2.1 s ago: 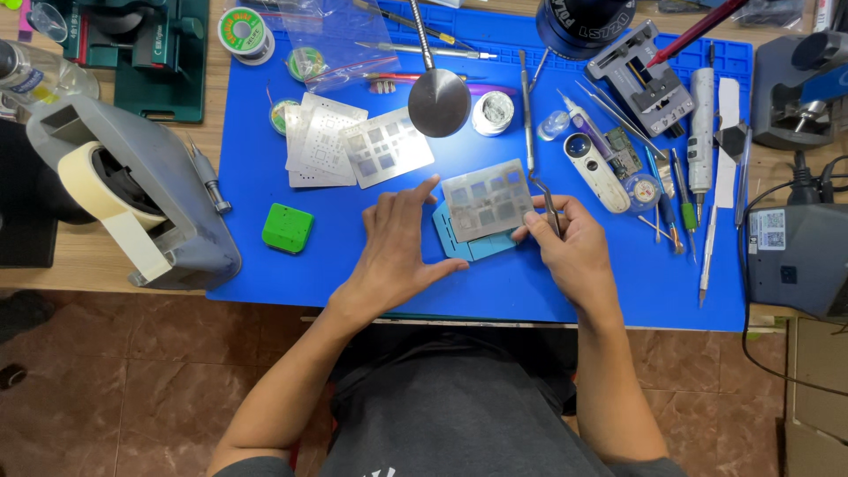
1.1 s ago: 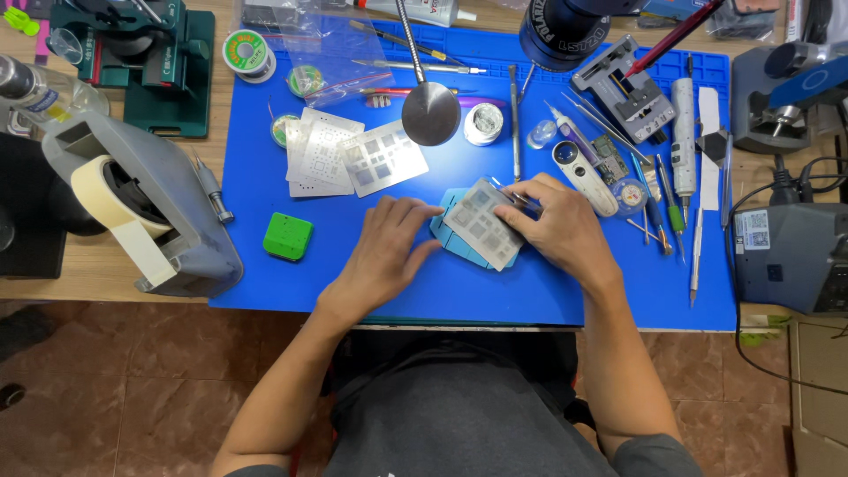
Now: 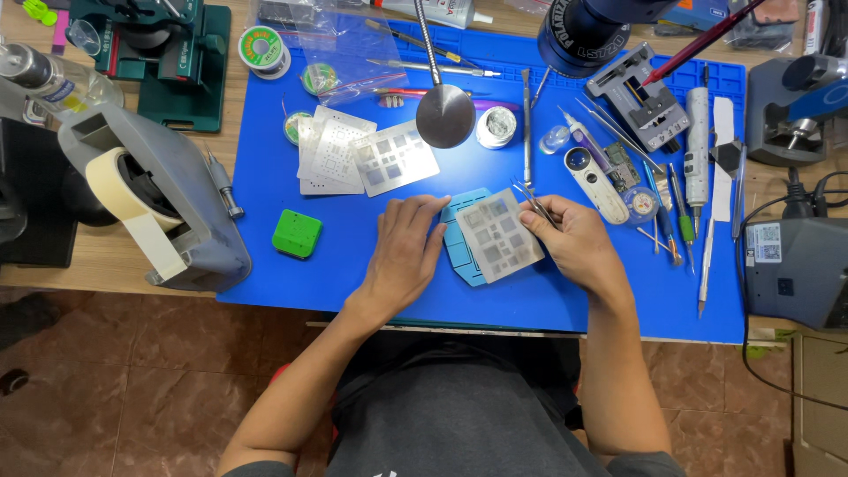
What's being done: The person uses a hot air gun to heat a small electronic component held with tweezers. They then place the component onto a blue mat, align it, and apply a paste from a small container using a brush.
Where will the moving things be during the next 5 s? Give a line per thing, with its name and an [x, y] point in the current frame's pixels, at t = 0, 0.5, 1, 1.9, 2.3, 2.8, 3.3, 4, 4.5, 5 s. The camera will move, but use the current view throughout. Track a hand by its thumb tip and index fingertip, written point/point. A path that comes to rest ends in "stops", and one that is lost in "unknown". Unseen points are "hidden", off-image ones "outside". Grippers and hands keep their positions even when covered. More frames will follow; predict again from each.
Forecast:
curved metal tweezers: [541, 212] [538, 214] [536, 220] [593, 231] stops
thin black and yellow brush tool: [427, 45] [427, 45] [427, 45] [427, 45] [427, 45] [427, 45] [428, 36] [565, 178] [622, 290] [526, 228]
left hand: [441, 225]/[449, 200] [451, 231]/[453, 205] [455, 236]/[457, 219] [450, 233]/[451, 198] [451, 235]/[455, 200] [450, 237]/[453, 201] [446, 238]/[448, 203] [447, 234]/[453, 202] [452, 236]/[454, 211] [456, 237]/[454, 212]
right hand: [521, 211]/[518, 212] [519, 214]/[516, 211] [520, 216]/[518, 215] [527, 195]/[531, 184] [519, 215]/[519, 205] [504, 124]/[491, 112] [454, 45]/[462, 38] [585, 213]/[595, 205] [651, 238]/[635, 227] [503, 223]/[485, 217]

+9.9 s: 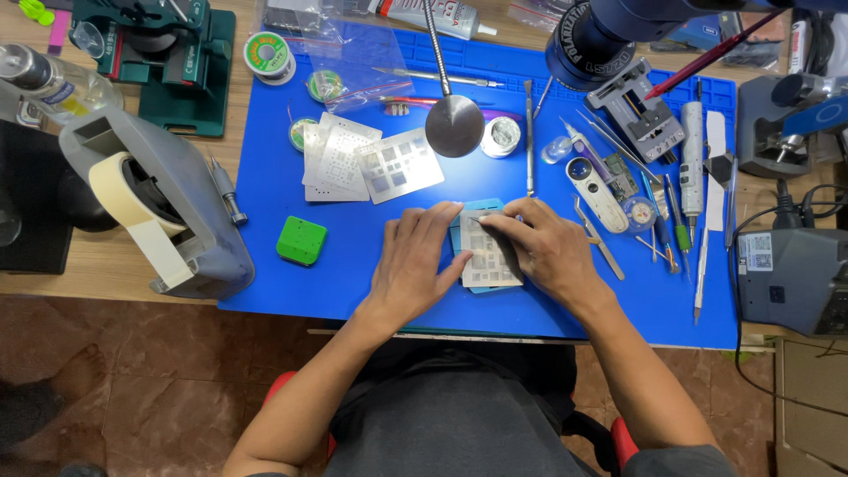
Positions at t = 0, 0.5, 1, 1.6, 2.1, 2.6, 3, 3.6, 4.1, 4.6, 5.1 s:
metal reballing stencil: [492, 248] [491, 248] [491, 249] [492, 248] [492, 248] [493, 248] [492, 249] [492, 248] [491, 247] [550, 243] [552, 249]
thin black and yellow brush tool: [525, 224] [523, 222] [523, 225] [526, 226] [527, 229] [531, 230] [530, 230] [524, 229] [539, 249] [600, 225] [596, 233]
left hand: [467, 253]/[461, 205] [467, 252]/[462, 204] [468, 252]/[461, 205] [469, 254]/[462, 206] [469, 253]/[461, 205] [468, 253]/[463, 205] [468, 253]/[462, 205] [469, 253]/[461, 206] [464, 245]/[461, 213] [463, 248]/[462, 213] [489, 283]/[473, 227]
right hand: [502, 227]/[484, 224] [501, 224]/[483, 220] [502, 229]/[483, 225] [506, 233]/[488, 229] [508, 233]/[488, 230] [511, 235]/[493, 231] [508, 232]/[491, 227] [500, 231]/[484, 226] [498, 247]/[520, 227] [572, 222]/[577, 208] [579, 231]/[583, 210]

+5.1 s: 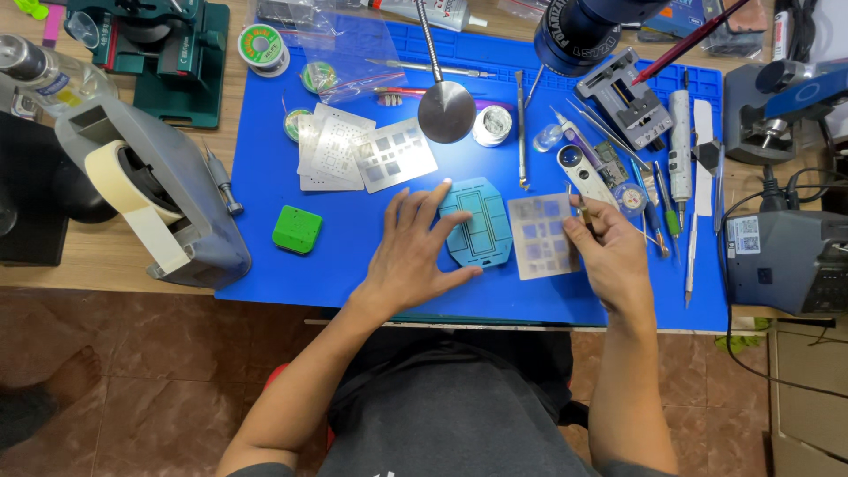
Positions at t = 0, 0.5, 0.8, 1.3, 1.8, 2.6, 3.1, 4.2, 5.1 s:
metal reballing stencil: [543, 236] [531, 226] [506, 237] [489, 240] stops
thin black and yellow brush tool: [586, 219] [577, 216] [548, 222] [532, 224] [532, 225] [521, 234] [518, 228] [520, 234] [521, 235]
left hand: [482, 269]/[465, 215] [480, 269]/[456, 193] [476, 270]/[456, 197] [473, 278]/[464, 215] [490, 282]/[470, 216] [469, 247]/[456, 223] [466, 242]/[451, 215] stops
right hand: [569, 217]/[573, 197] [549, 207]/[552, 192] [520, 216]/[522, 198] [503, 220]/[509, 205] [504, 218]/[511, 205] [495, 232]/[483, 228] [491, 228]/[480, 224] stops

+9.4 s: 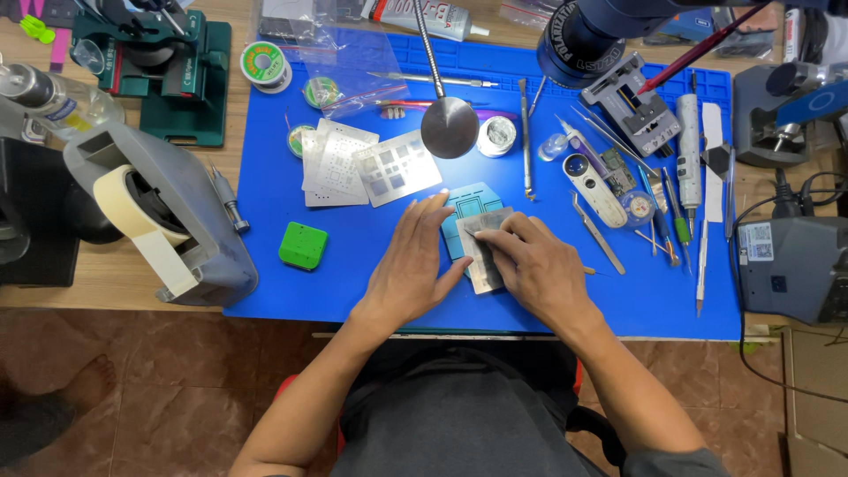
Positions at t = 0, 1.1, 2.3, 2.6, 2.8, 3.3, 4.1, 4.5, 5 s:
metal reballing stencil: [493, 249] [493, 250] [497, 266] stops
thin black and yellow brush tool: [526, 248] [532, 246] [534, 212] [536, 219] [543, 229] [542, 235] [569, 265] [563, 375] [557, 343]
pull-out drawer with teal mat: [519, 337] [519, 337] [519, 337] [519, 337] [519, 337] [519, 337] [519, 337] [519, 337] [535, 326]
left hand: [471, 257]/[452, 207] [471, 257]/[453, 207] [476, 264]/[460, 208] [459, 245]/[452, 204] [441, 231]/[441, 227] [435, 242]/[428, 252] [417, 251]/[410, 262] [416, 249]/[408, 243] [414, 228]/[408, 220]
right hand: [491, 240]/[480, 238] [497, 240]/[491, 237] [519, 211]/[511, 204] [522, 216]/[518, 208] [533, 225]/[530, 218] [534, 233]/[531, 226] [551, 255]/[547, 248] [542, 369]/[551, 352] [537, 342]/[538, 335]

